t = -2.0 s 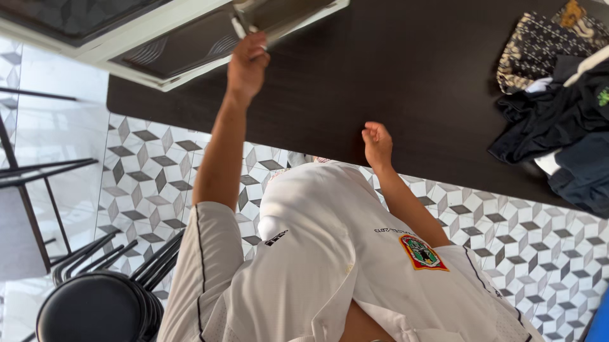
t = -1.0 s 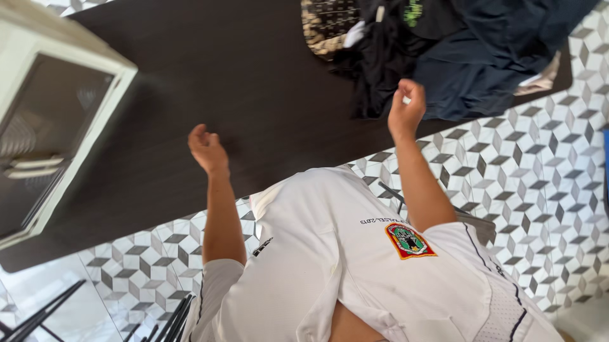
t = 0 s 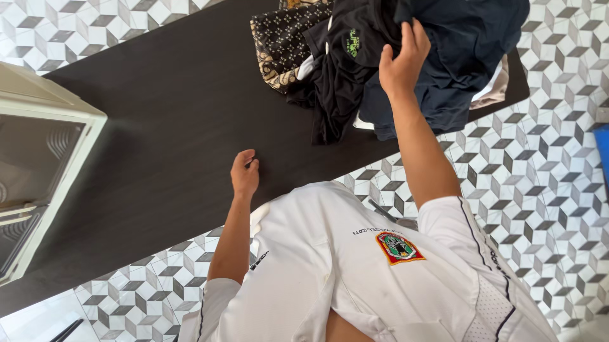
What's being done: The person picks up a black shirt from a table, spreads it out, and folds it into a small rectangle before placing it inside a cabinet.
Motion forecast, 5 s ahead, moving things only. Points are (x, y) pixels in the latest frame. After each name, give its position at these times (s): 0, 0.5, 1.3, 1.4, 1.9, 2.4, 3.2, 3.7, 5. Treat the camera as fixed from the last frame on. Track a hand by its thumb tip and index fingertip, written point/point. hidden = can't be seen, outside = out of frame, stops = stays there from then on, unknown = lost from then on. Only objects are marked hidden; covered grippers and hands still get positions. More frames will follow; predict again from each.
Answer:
black shirt with INDONESIA print: (438, 57) (348, 103) (226, 176) (222, 177) (237, 176) (188, 177) (160, 141) (150, 146) (179, 121)
left hand: (254, 160)/(252, 152) (303, 165)/(298, 140) (239, 193)/(235, 167) (231, 183)/(233, 165) (262, 199)/(244, 176) (140, 198)/(140, 185) (43, 98)/(53, 115) outside/(8, 137) (249, 180)/(238, 168)
right hand: (387, 46)/(402, 23) (295, 149)/(289, 133) (257, 184)/(250, 163) (254, 187)/(244, 161) (265, 163)/(250, 155) (266, 148)/(262, 134) (314, 157)/(313, 151) (287, 164)/(292, 141) (245, 160)/(236, 163)

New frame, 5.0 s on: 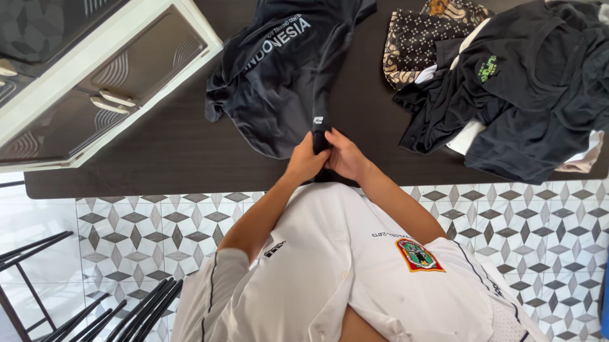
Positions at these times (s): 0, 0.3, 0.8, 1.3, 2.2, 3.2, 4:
black shirt with INDONESIA print: (284, 76) (288, 103) (296, 93) (341, 5) (327, 81) (323, 77) outside
left hand: (328, 152)/(319, 137) (279, 193)/(279, 179) (210, 128)/(193, 103) (173, 20)/(169, 14) (258, 155)/(236, 126) (251, 161)/(246, 148) outside
right hand: (330, 133)/(317, 133) (346, 89)/(331, 99) (451, 5)/(432, 2) unknown

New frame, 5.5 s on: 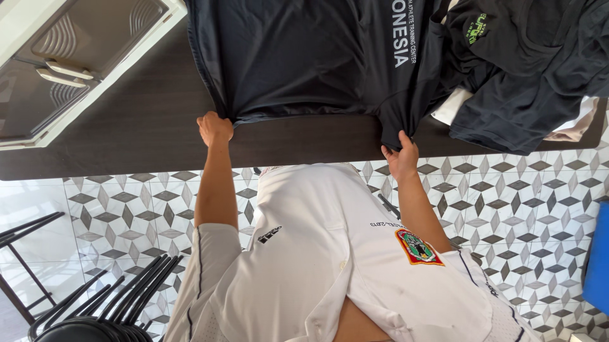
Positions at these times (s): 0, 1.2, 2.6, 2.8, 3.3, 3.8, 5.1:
black shirt with INDONESIA print: (309, 55) (310, 61) (293, 70) (294, 74) (298, 71) (293, 58) (303, 63)
left hand: (226, 121)/(214, 118) (229, 110)/(222, 116) (202, 133)/(202, 133) (203, 137)/(202, 138) (198, 118)/(190, 110) (196, 92)/(195, 84) (198, 113)/(184, 111)
right hand: (402, 132)/(397, 130) (417, 135)/(406, 128) (383, 153)/(392, 143) (382, 165)/(386, 159) (406, 112)/(422, 106) (405, 43)/(417, 38) (415, 95)/(411, 99)

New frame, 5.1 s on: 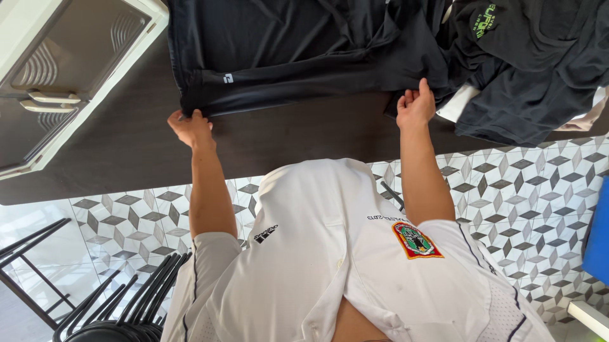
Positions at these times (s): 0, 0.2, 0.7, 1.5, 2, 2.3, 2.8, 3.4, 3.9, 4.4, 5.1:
black shirt with INDONESIA print: (304, 52) (304, 59) (304, 80) (313, 79) (313, 81) (311, 82) (308, 82) (315, 81) (325, 80) (322, 79) (313, 104)
left hand: (198, 113)/(183, 112) (193, 124)/(177, 121) (209, 153)/(193, 141) (227, 125)/(224, 121) (220, 125)/(213, 117) (248, 130)/(232, 115) (249, 136)/(229, 120) (234, 77)/(225, 51) (209, 41)/(212, 16) (197, 37)/(200, 30) (202, 96)/(204, 91)
right hand: (426, 80)/(421, 84) (427, 100)/(424, 102) (405, 132)/(411, 134) (376, 75)/(376, 73) (394, 98)/(396, 87) (374, 115)/(393, 92) (373, 124)/(394, 101) (409, 17)/outside outside outside (414, 83)/(419, 81)

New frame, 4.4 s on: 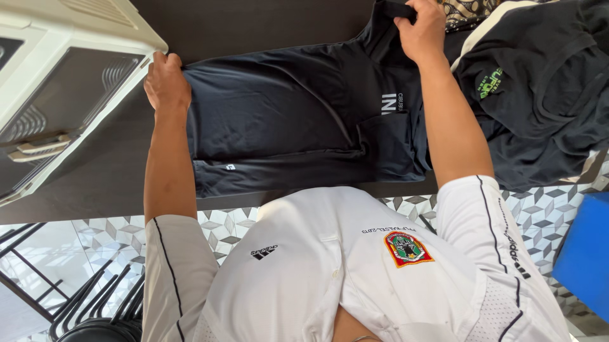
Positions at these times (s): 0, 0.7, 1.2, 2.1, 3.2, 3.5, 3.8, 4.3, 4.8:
black shirt with INDONESIA print: (304, 116) (295, 142) (292, 146) (289, 144) (288, 142) (289, 143) (289, 141) (290, 143) (295, 144)
left hand: (176, 76)/(179, 69) (181, 135)/(183, 131) (185, 154)/(187, 149) (221, 178)/(215, 173) (189, 162)/(189, 156) (207, 170)/(205, 160) (206, 165)/(205, 160) (199, 169)/(199, 163) (226, 169)/(226, 162)
right hand: (399, 20)/(408, 9) (394, 131)/(398, 132) (386, 156)/(385, 153) (340, 160)/(341, 157) (356, 146)/(353, 142) (341, 160)/(341, 151) (341, 152)/(343, 150) (348, 150)/(346, 141) (381, 151)/(396, 141)

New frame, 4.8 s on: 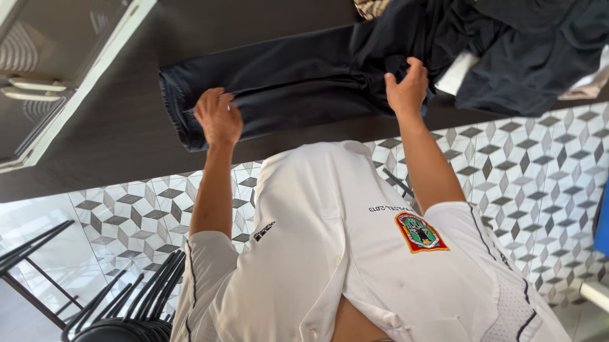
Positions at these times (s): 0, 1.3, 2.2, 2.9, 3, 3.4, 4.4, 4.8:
black shirt with INDONESIA print: (300, 84) (279, 96) (268, 100) (269, 99) (270, 99) (271, 96) (277, 93) (293, 84)
left hand: (231, 107)/(230, 98) (351, 98)/(363, 82) (345, 95)/(347, 78) (359, 103)/(348, 84) (363, 104)/(353, 83) (334, 78)/(339, 69) (263, 116)/(253, 101) (237, 115)/(208, 90)
right hand: (390, 74)/(405, 58) (384, 50)/(388, 37) (355, 100)/(353, 83) (362, 90)/(355, 86) (361, 91)/(355, 86) (366, 79)/(363, 77) (352, 112)/(347, 98) (350, 113)/(350, 79)

